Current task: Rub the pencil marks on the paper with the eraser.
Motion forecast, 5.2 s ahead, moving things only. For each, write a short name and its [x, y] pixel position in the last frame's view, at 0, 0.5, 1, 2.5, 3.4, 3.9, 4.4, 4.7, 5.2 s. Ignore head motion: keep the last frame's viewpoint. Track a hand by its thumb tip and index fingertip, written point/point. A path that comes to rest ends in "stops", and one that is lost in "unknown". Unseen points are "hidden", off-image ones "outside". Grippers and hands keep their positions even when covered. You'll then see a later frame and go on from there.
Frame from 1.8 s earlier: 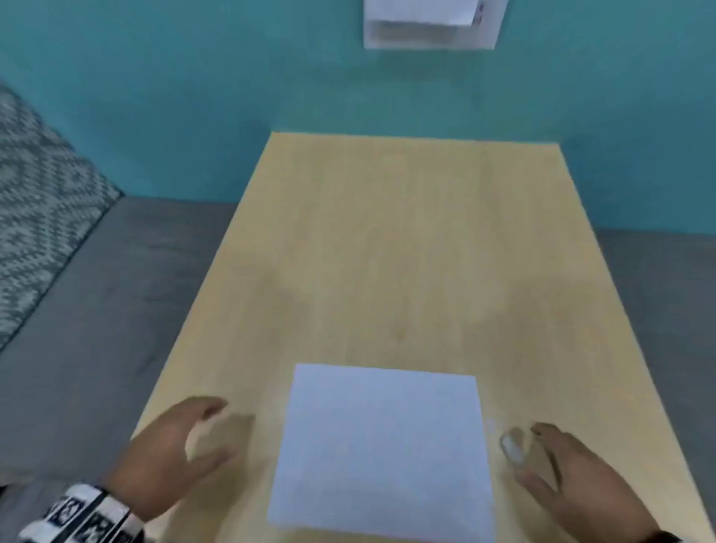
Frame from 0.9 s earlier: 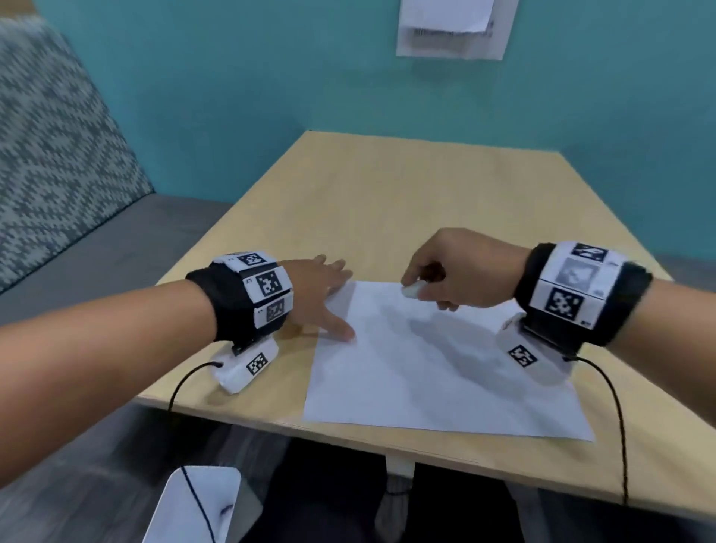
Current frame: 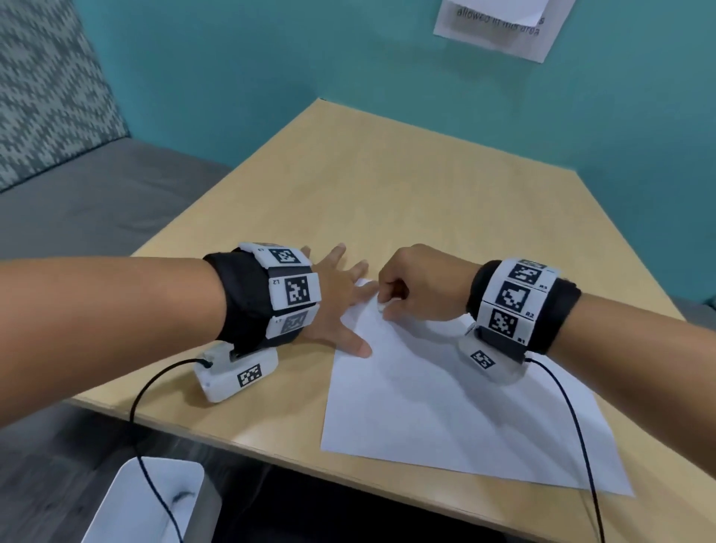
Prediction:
small white eraser: [383, 305] [387, 300] [383, 316] [382, 321] [407, 318] [417, 308] [415, 325] [422, 319] [418, 337]
left hand: [371, 351]/[382, 281] [369, 350]/[381, 281] [369, 352]/[384, 287] [377, 350]/[382, 306] [380, 356]/[394, 282] [380, 358]/[392, 284] [381, 357]/[392, 283] [381, 357]/[392, 283] [395, 364]/[416, 303]
right hand: [383, 310]/[384, 309] [390, 303]/[389, 302] [381, 319]/[386, 323] [380, 323]/[377, 325] [405, 320]/[406, 331] [419, 304]/[416, 312] [412, 321]/[412, 329] [418, 317]/[420, 323] [410, 337]/[407, 343]

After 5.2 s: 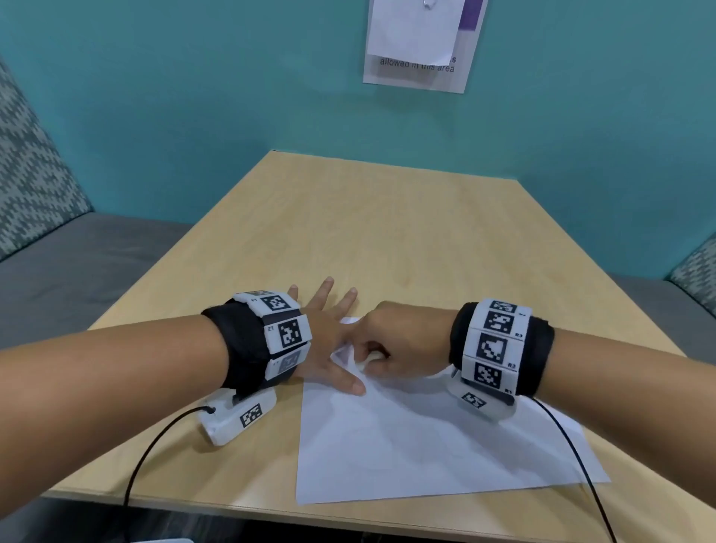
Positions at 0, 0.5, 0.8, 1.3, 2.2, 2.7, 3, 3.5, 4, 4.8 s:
small white eraser: [367, 362] [382, 324] [381, 331] [373, 360] [386, 336] [388, 347] [385, 349] [390, 347] [398, 339] [377, 356]
left hand: [362, 392]/[376, 328] [361, 393]/[372, 312] stops
right hand: [370, 362]/[369, 369] [387, 323]/[387, 328] [388, 330]/[385, 334] [383, 360]/[394, 369] [397, 334]/[399, 345] [396, 345]/[398, 352] [393, 347]/[395, 357] [398, 346]/[399, 354] [404, 337]/[404, 346] [383, 356]/[393, 362]

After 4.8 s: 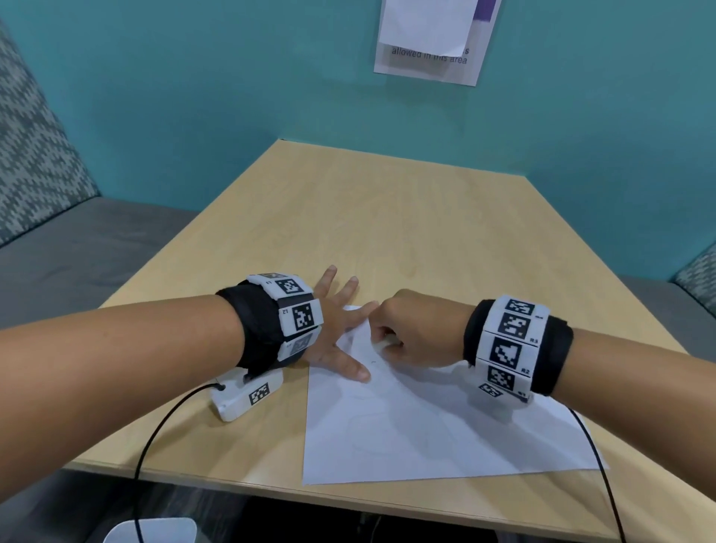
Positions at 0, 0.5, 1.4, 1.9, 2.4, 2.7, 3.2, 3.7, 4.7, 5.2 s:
small white eraser: [383, 344] [366, 379] [365, 358] [385, 360] [379, 394] [379, 392] [406, 339] [384, 391] [398, 379] [411, 359]
left hand: [363, 378]/[377, 301] [348, 419]/[367, 324] [348, 417]/[369, 327] [348, 416]/[363, 317] [348, 417]/[363, 318] [349, 416]/[364, 318] [349, 416]/[364, 317] [371, 416]/[397, 327] stops
right hand: [388, 344]/[398, 350] [370, 379]/[371, 385] [371, 359]/[367, 367] [389, 360]/[391, 368] [382, 397]/[385, 407] [383, 393]/[390, 402] [413, 338]/[413, 346] [393, 387]/[398, 398] [407, 377]/[412, 389] [417, 357]/[417, 365]

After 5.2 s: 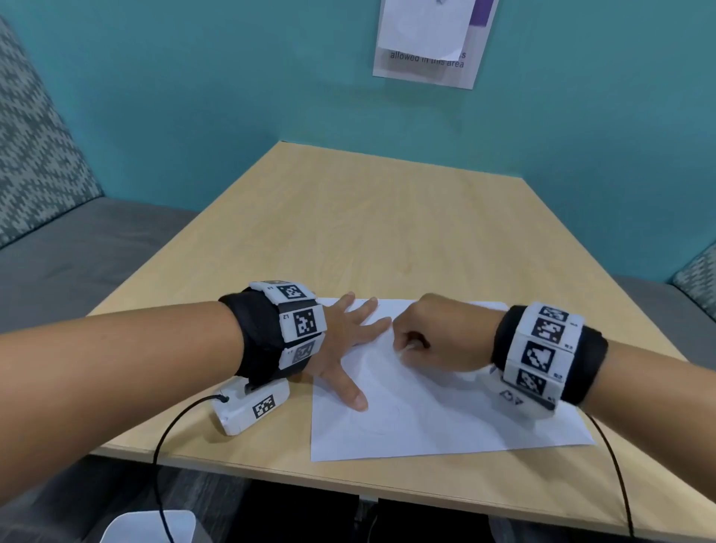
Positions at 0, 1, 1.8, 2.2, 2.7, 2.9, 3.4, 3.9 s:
small white eraser: [404, 352] [390, 370] [408, 335] [407, 342] [400, 372] [407, 357] [413, 355] [396, 382]
left hand: [360, 406]/[389, 316] [372, 407]/[404, 327] [371, 404]/[400, 317] stops
right hand: [409, 349]/[409, 357] [398, 369]/[400, 378] [408, 336]/[407, 337] [408, 343]/[407, 343] [402, 372]/[401, 378] [408, 359]/[406, 361] [413, 359]/[412, 360] [395, 382]/[394, 384]

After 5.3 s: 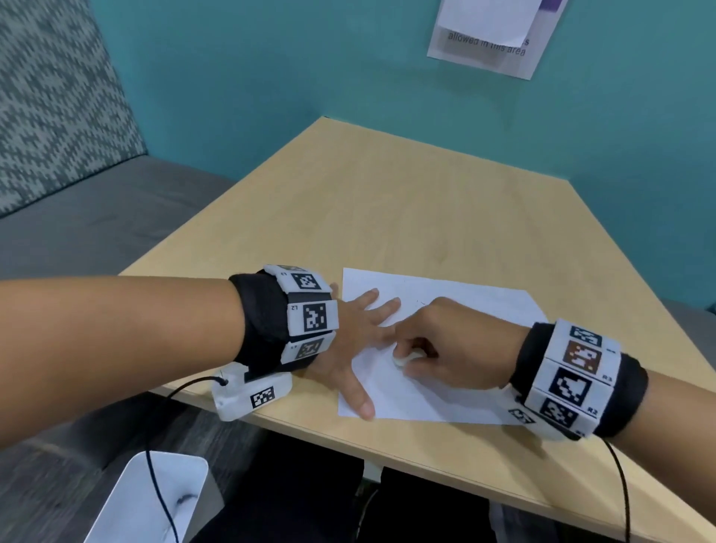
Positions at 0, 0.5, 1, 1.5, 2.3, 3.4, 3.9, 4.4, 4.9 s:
small white eraser: [407, 358] [398, 363] [400, 398] [414, 367] [422, 364] [418, 377] [410, 393] [438, 362] [436, 370]
left hand: [369, 416]/[417, 323] [369, 414]/[414, 334] [367, 412]/[409, 319] [365, 412]/[409, 319] [368, 410]/[408, 315] [387, 419]/[434, 340] [387, 419]/[432, 353] [386, 418]/[439, 333] [387, 418]/[442, 330]
right hand: [411, 360]/[406, 368] [401, 363]/[402, 369] [400, 401]/[399, 405] [416, 368]/[413, 373] [425, 366]/[424, 370] [423, 376]/[413, 377] [414, 393]/[410, 398] [438, 365]/[432, 364] [440, 374]/[432, 373]

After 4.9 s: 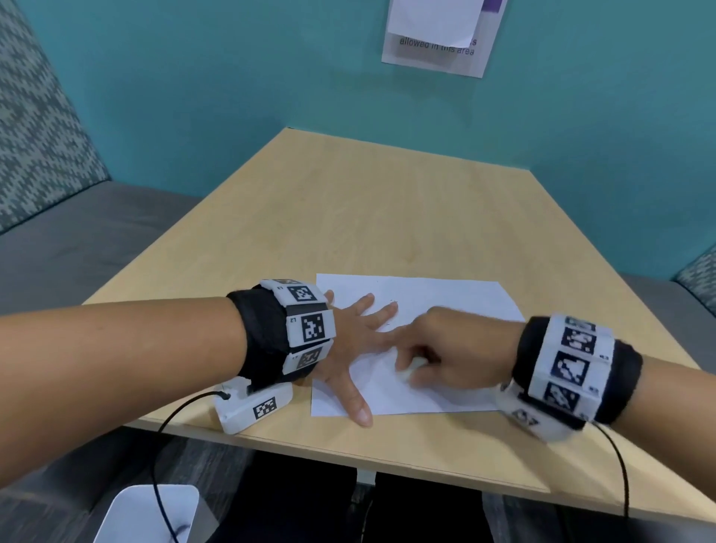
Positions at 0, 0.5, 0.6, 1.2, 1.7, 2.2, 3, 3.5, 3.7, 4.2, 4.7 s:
small white eraser: [409, 368] [408, 385] [409, 382] [426, 350] [418, 359] [408, 374] [411, 371] [445, 292] [412, 297] [397, 297] [385, 311]
white paper sheet with pencil marks: [420, 341] [420, 342] [420, 341] [428, 350] [424, 345] [416, 341] [413, 343] [409, 352] [402, 356] [400, 363] [399, 364]
left hand: [365, 422]/[414, 328] [365, 421]/[410, 325] [363, 421]/[410, 326] [391, 409]/[426, 330] [390, 409]/[422, 335] [382, 406]/[420, 341] [381, 409]/[422, 337] [381, 380]/[400, 302] [376, 338]/[384, 269] [373, 351]/[387, 283] [373, 350]/[387, 290]
right hand: [413, 372]/[406, 371] [409, 390]/[406, 389] [411, 385]/[409, 385] [425, 355]/[420, 353] [417, 360]/[408, 359] [409, 376]/[401, 376] [413, 373]/[404, 373] [440, 291]/[438, 293] [410, 298]/[407, 295] [394, 303]/[392, 300] [387, 315]/[386, 315]

